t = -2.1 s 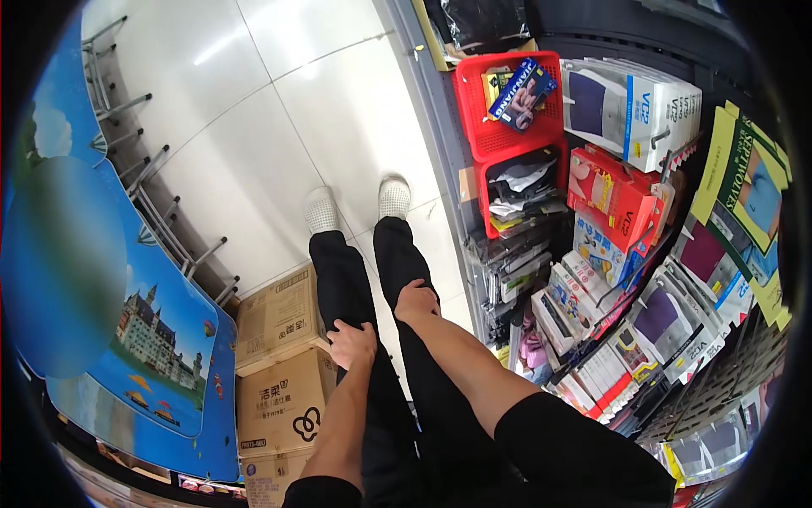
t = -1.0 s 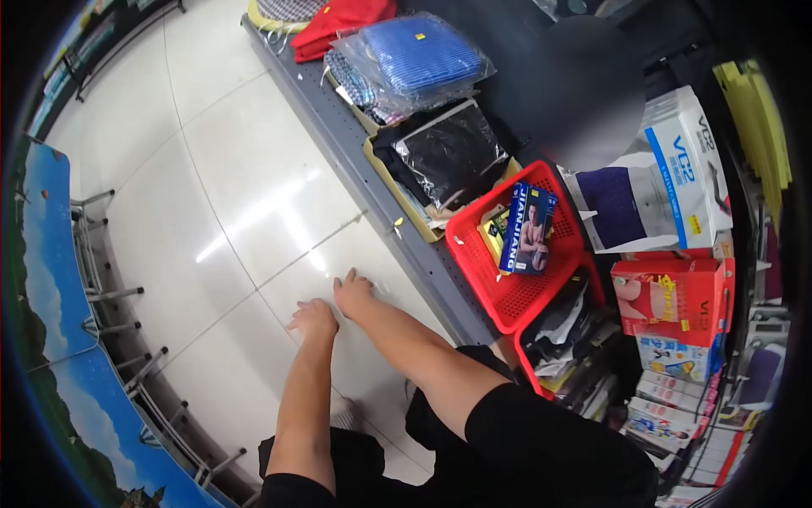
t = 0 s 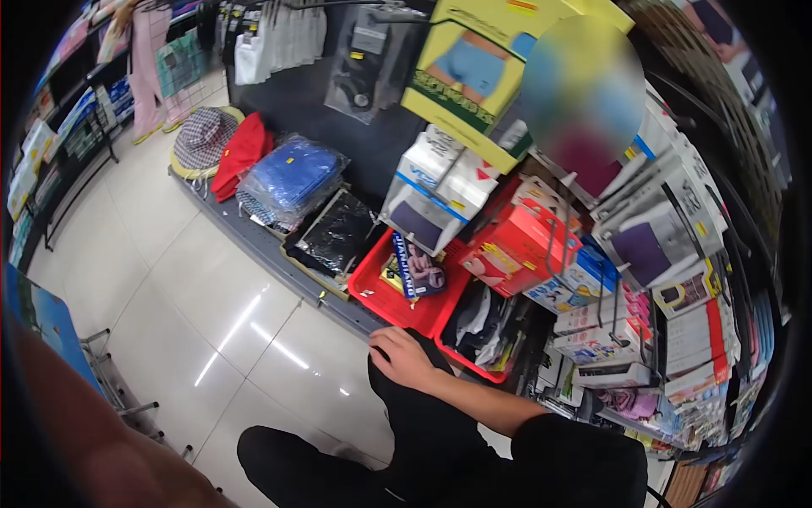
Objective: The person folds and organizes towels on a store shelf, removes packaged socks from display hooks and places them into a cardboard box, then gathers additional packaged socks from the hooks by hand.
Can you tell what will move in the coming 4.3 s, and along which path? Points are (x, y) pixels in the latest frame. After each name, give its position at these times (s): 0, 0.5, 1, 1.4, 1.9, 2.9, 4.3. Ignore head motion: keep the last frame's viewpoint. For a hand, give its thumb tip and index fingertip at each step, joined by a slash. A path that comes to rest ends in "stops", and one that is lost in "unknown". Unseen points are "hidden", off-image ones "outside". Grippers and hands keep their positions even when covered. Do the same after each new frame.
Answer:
right hand: (373, 353)/(374, 346) (386, 342)/(390, 339) (396, 347)/(398, 345) (438, 315)/(440, 308) (437, 352)/(436, 348) unknown

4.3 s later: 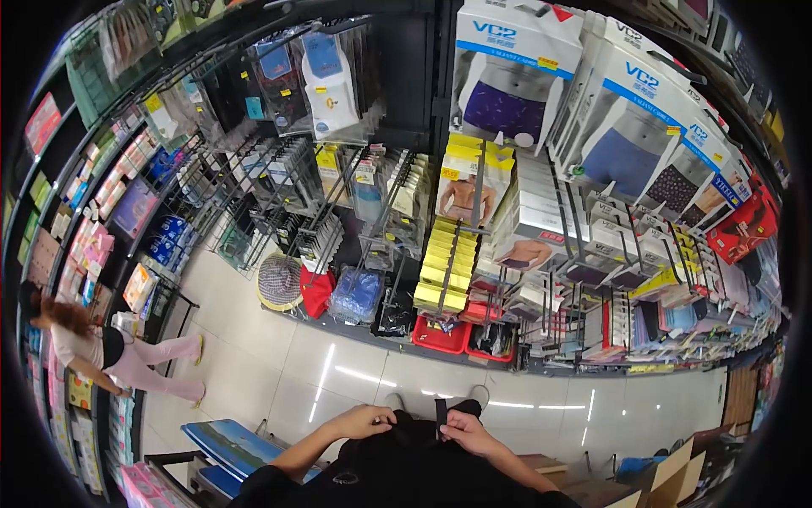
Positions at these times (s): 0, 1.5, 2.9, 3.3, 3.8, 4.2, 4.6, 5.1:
left hand: (388, 429)/(392, 422) (463, 444)/(469, 433) (493, 458)/(502, 447) unknown
right hand: (442, 429)/(446, 431) (526, 417)/(530, 416) (515, 456)/(517, 440) (515, 451)/(517, 433) (522, 452)/(526, 433) (513, 452)/(518, 432) (459, 450)/(460, 430) (397, 443)/(399, 423)

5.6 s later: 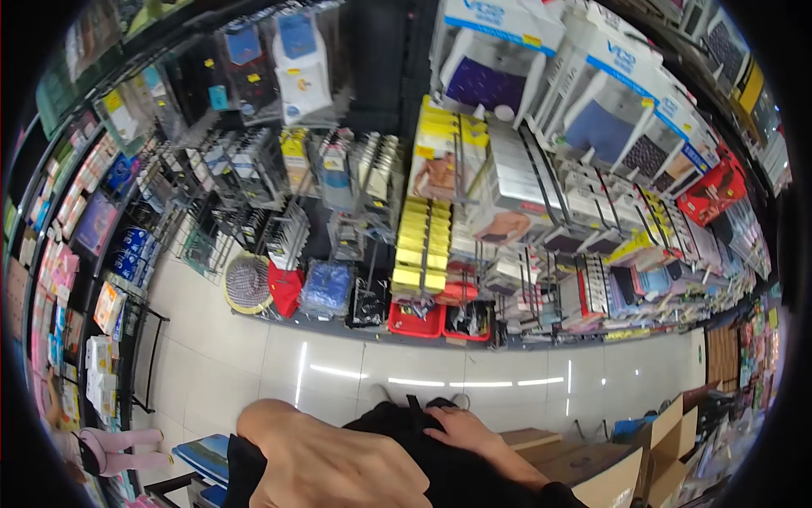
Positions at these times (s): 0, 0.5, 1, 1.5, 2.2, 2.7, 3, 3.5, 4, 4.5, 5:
black socks pack: hidden hidden hidden hidden (243, 176) (243, 176) (243, 176) (238, 175) (210, 213) (193, 263) (191, 279)
left hand: outside (463, 406)/(456, 401) (440, 399)/(440, 406) (409, 408)/(420, 405) (308, 404)/(334, 393) (278, 343)/(269, 328) (258, 303)/(262, 292) (212, 305)/(217, 298) (177, 286)/(182, 283) (188, 278)/(190, 260) (189, 276)/(194, 273)
right hand: (427, 431)/(428, 409) (469, 423)/(471, 405) (479, 413)/(479, 398) (426, 408)/(425, 404) (335, 396)/(336, 395) (299, 324)/(299, 324) (275, 247)/(275, 235) (253, 184)/(261, 174) (229, 202)/(232, 200) (205, 257)/(208, 255) (257, 178)/(265, 165)

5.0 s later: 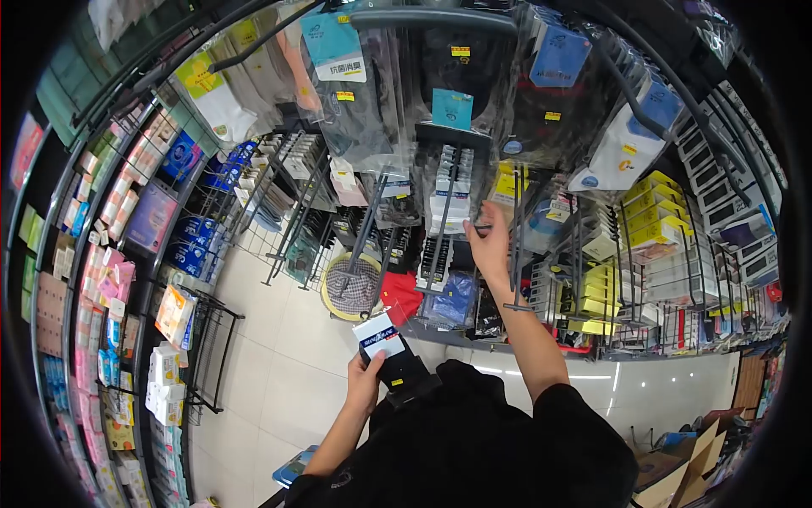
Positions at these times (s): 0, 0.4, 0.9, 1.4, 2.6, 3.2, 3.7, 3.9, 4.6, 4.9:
black socks pack: (391, 358) (395, 359) (395, 342) (401, 354) hidden hidden hidden hidden hidden hidden
white socks pack: (445, 212) (426, 207) (443, 277) (430, 342) (354, 332) (383, 359) hidden hidden hidden hidden
dark charcoal socks pack: hidden hidden hidden (447, 201) (437, 279) (401, 350) (387, 366) (383, 366) (393, 396) (372, 421)
light gray socks pack: hidden hidden hidden hidden hidden (436, 202) (436, 202) (439, 200) (447, 345) (409, 433)
left hand: (382, 353)/(385, 346) (390, 360)/(390, 352) (389, 344)/(392, 334) (383, 322)/(403, 314) (339, 338)/(342, 329) (379, 336)/(390, 330) (376, 363)/(380, 354) (372, 366)/(372, 355) (381, 389)/(384, 380) (367, 407)/(371, 399)
right hand: (470, 222)/(484, 207) (453, 209)/(460, 203) (455, 257)/(456, 254) (432, 317)/(430, 311) (456, 256)/(461, 253) (416, 313)/(423, 307) (463, 207)/(487, 189) (455, 196)/(464, 191) (453, 332)/(459, 325) (415, 407)/(418, 398)

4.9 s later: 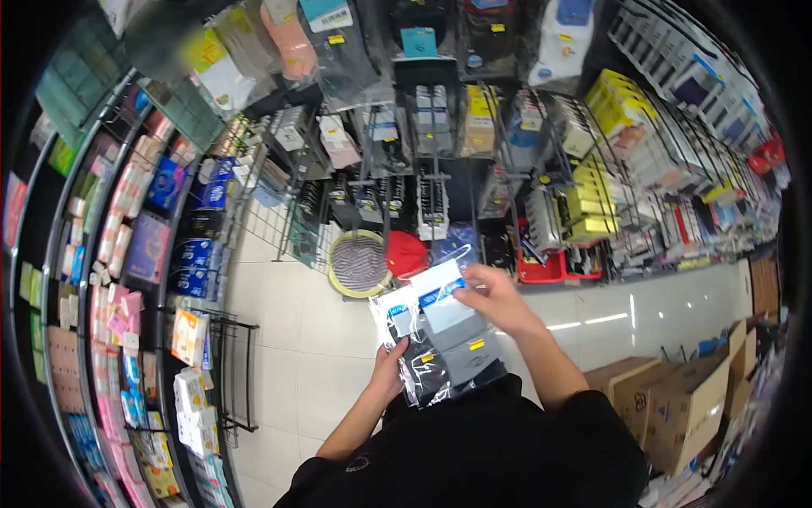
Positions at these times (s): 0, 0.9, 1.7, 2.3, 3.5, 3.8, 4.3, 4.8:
dark charcoal socks pack: (414, 349) (547, 364) hidden hidden hidden hidden hidden hidden
light gray socks pack: (457, 325) (550, 379) (668, 354) (718, 315) (751, 359) (756, 358) (732, 361) (725, 360)
left hand: (404, 340)/(406, 333) (534, 358)/(532, 350) (677, 347)/(670, 337) (717, 315)/(716, 306) (749, 350)/(747, 354) (757, 336)/(753, 341) (739, 291)/(734, 292) (740, 301)/(736, 303)
right hand: (455, 295)/(455, 286) (556, 379)/(550, 365) (668, 358)/(663, 351) (716, 318)/(715, 318) (752, 356)/(747, 368) (756, 358)/(752, 366) (734, 362)/(726, 370) (724, 357)/(719, 363)

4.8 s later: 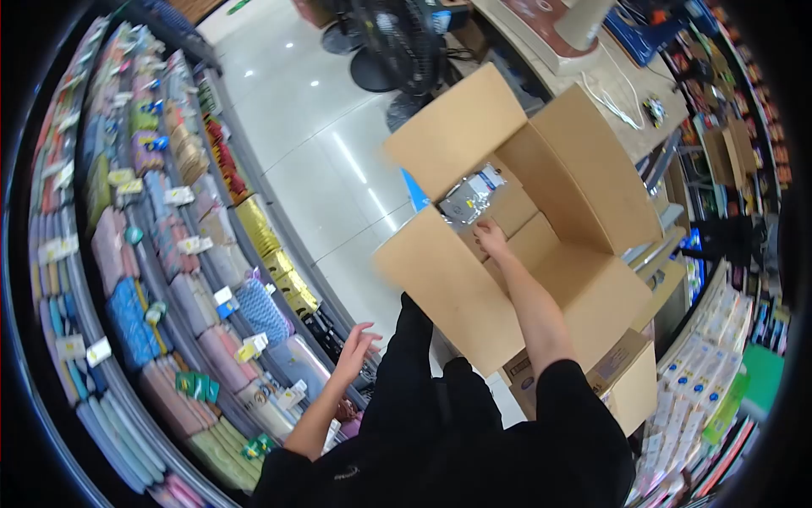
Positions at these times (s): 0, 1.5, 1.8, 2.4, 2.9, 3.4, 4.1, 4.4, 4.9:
left hand: (367, 335)/(370, 325) outside outside outside outside outside outside stops
right hand: (473, 229)/(480, 223) outside outside outside outside outside outside outside outside

